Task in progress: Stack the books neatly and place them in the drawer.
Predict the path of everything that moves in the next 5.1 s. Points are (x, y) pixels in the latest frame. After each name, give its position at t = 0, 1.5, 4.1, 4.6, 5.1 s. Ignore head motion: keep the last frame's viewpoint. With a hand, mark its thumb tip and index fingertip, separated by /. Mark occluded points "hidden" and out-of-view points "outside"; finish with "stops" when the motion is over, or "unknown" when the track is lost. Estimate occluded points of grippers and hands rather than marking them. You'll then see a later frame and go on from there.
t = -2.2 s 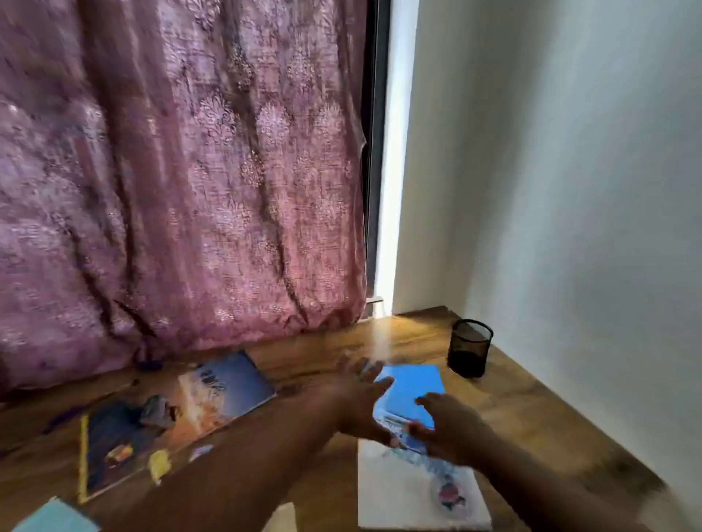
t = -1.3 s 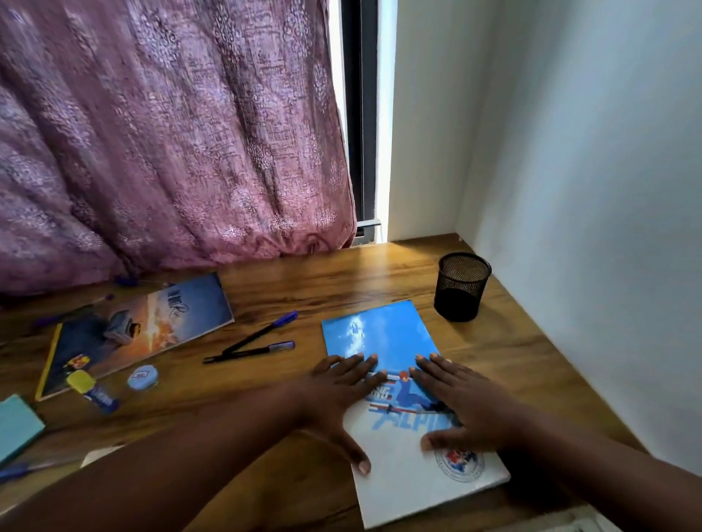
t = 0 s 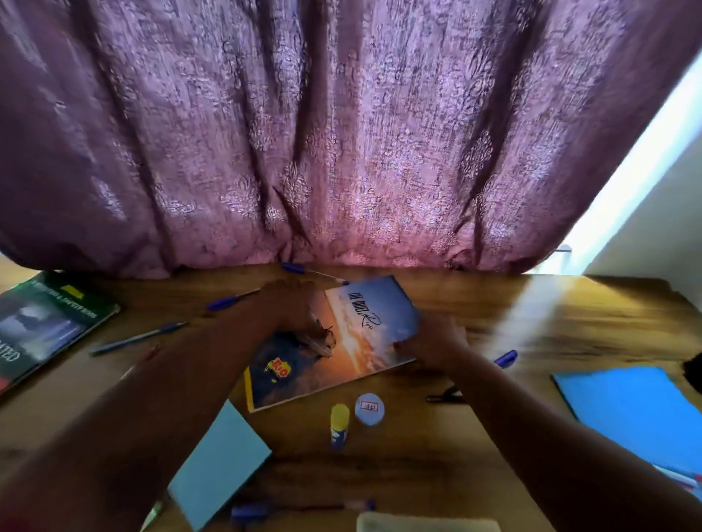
sunset cover notebook: (331, 340) outside outside stops
green and red WHY book: (44, 324) hidden (565, 342) outside outside
left hand: (328, 332)/(314, 303) (687, 501)/(628, 475) (481, 371)/(470, 368) outside outside
right hand: (393, 343)/(405, 328) outside (657, 343)/(631, 347) outside outside

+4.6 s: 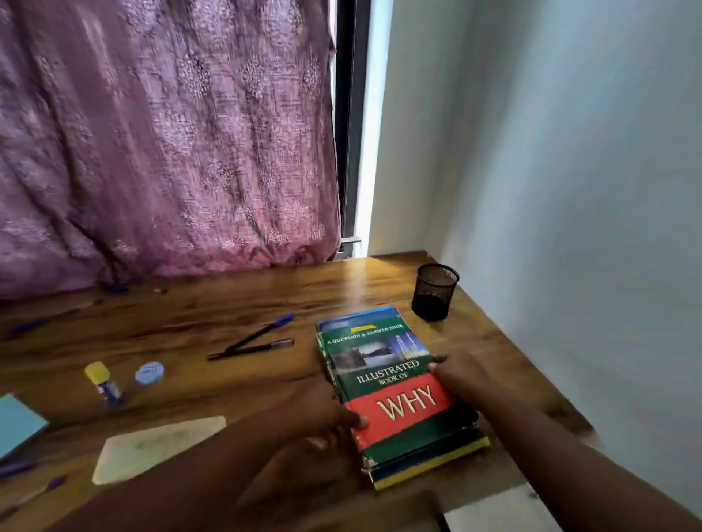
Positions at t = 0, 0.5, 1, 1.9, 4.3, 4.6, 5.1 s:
sunset cover notebook: (430, 463) (430, 463) (430, 463) (430, 463) outside outside outside
green and red WHY book: (393, 386) (396, 383) (396, 383) (396, 383) outside outside outside
wooden drawer: hidden (373, 517) (373, 517) outside outside stops
left hand: (365, 425)/(351, 428) outside outside outside outside outside outside
right hand: (428, 367)/(429, 368) (492, 475)/(493, 482) (464, 488)/(431, 497) outside outside outside outside

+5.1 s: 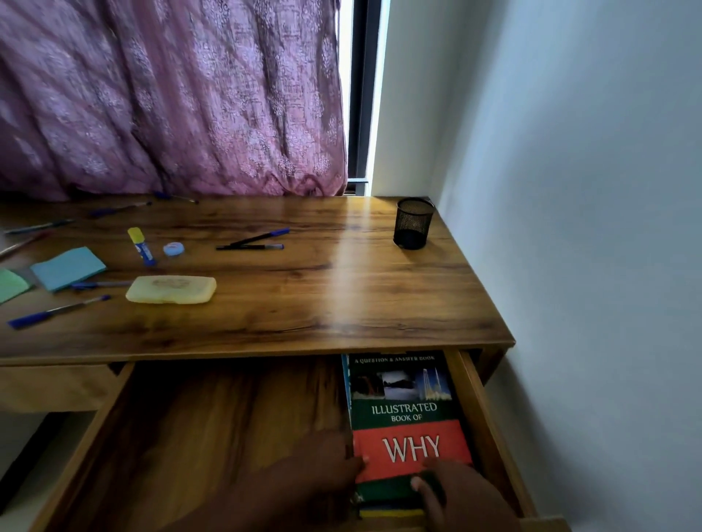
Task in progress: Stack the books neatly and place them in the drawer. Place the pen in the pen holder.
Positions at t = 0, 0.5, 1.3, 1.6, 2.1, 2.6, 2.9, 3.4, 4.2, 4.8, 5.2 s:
green and red WHY book: (406, 430) (398, 395) hidden hidden hidden hidden hidden hidden hidden hidden hidden
wooden drawer: (291, 461) (310, 449) (327, 386) (325, 378) (313, 348) hidden hidden hidden hidden hidden hidden
black pen with blue cap: (259, 238) (259, 238) (259, 238) (259, 238) (259, 238) (259, 238) (268, 231) (345, 166) (413, 199) hidden hidden
black pen with clear blue cap: (250, 247) (250, 247) (250, 247) (250, 247) (250, 247) (250, 247) (256, 244) (355, 168) (421, 198) hidden hidden
left hand: (369, 455)/(363, 443) (288, 439)/(267, 388) (296, 380)/(266, 343) (290, 370)/(267, 340) (288, 340)/(274, 329) (249, 203)/(249, 203) (272, 231)/(268, 226) (351, 161)/(351, 155) (420, 200)/(418, 195) (325, 167)/(310, 163) (137, 166)/(135, 170)
right hand: (410, 469)/(414, 457) (399, 421)/(409, 389) (367, 374)/(391, 342) (366, 363)/(391, 339) (357, 329)/(383, 327) (283, 242)/(285, 239) (268, 248)/(271, 234) (376, 171)/(379, 170) (424, 186)/(425, 177) (332, 152)/(335, 143) (195, 167)/(193, 159)

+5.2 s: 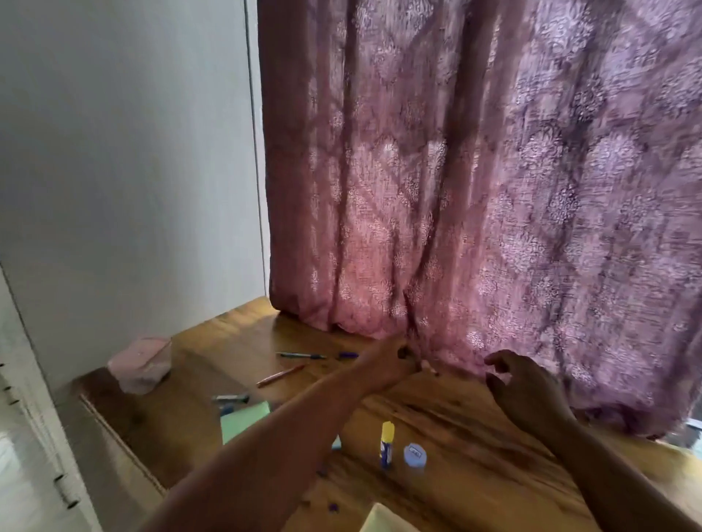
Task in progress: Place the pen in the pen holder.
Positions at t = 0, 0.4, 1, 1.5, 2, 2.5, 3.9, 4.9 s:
clear ballpoint with blue cap: (349, 355) (349, 355) (365, 353) (467, 308) outside outside hidden hidden
clear ballpoint with blue cap: (426, 366) (426, 366) (400, 355) (560, 343) outside outside hidden hidden
left hand: (423, 363)/(416, 361) (346, 350)/(348, 337) (354, 353)/(349, 349) (464, 293)/(461, 290) outside outside (518, 404)/(505, 393) (260, 365)/(257, 362)
right hand: (487, 379)/(483, 365) (430, 363)/(428, 359) (394, 351)/(392, 347) (557, 327)/(563, 297) outside outside (558, 401)/(557, 378) (287, 355)/(288, 352)

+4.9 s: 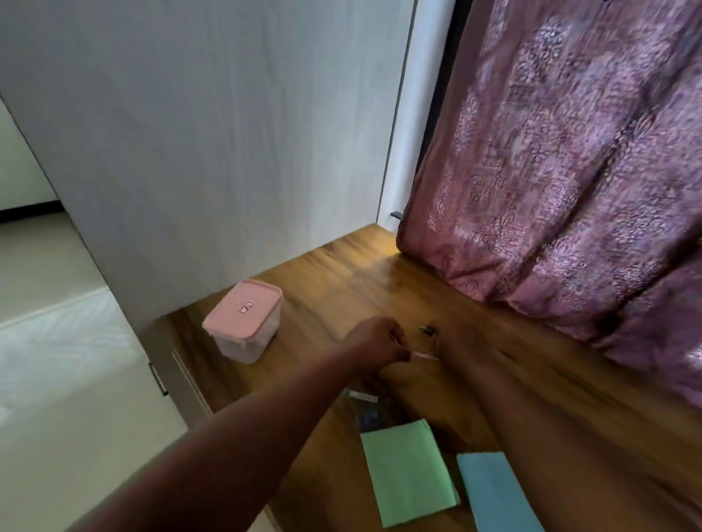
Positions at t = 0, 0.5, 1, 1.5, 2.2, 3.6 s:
red pen: (420, 354) outside hidden hidden hidden hidden
light blue pen: (430, 330) outside hidden hidden hidden hidden
left hand: (408, 356)/(401, 349) outside unknown
right hand: (435, 337)/(429, 328) outside unknown

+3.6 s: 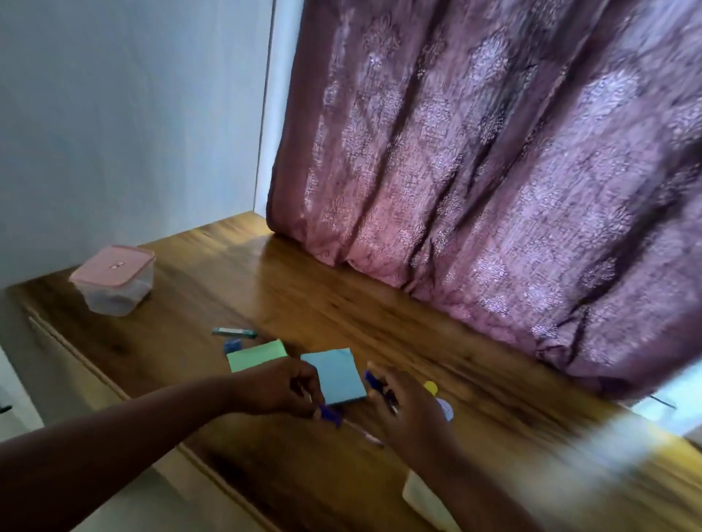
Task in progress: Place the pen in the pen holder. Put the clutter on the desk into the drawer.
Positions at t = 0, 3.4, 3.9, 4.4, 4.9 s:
wooden drawer: hidden (169, 458) (169, 458) (169, 458) (167, 489)
left hand: (316, 409)/(320, 403) (133, 395)/(159, 356) (125, 404)/(153, 370) (115, 397)/(136, 385) (120, 386)/(146, 365)
right hand: (369, 390)/(366, 359) (323, 499)/(342, 464) (293, 491)/(345, 472) outside outside/(159, 522)

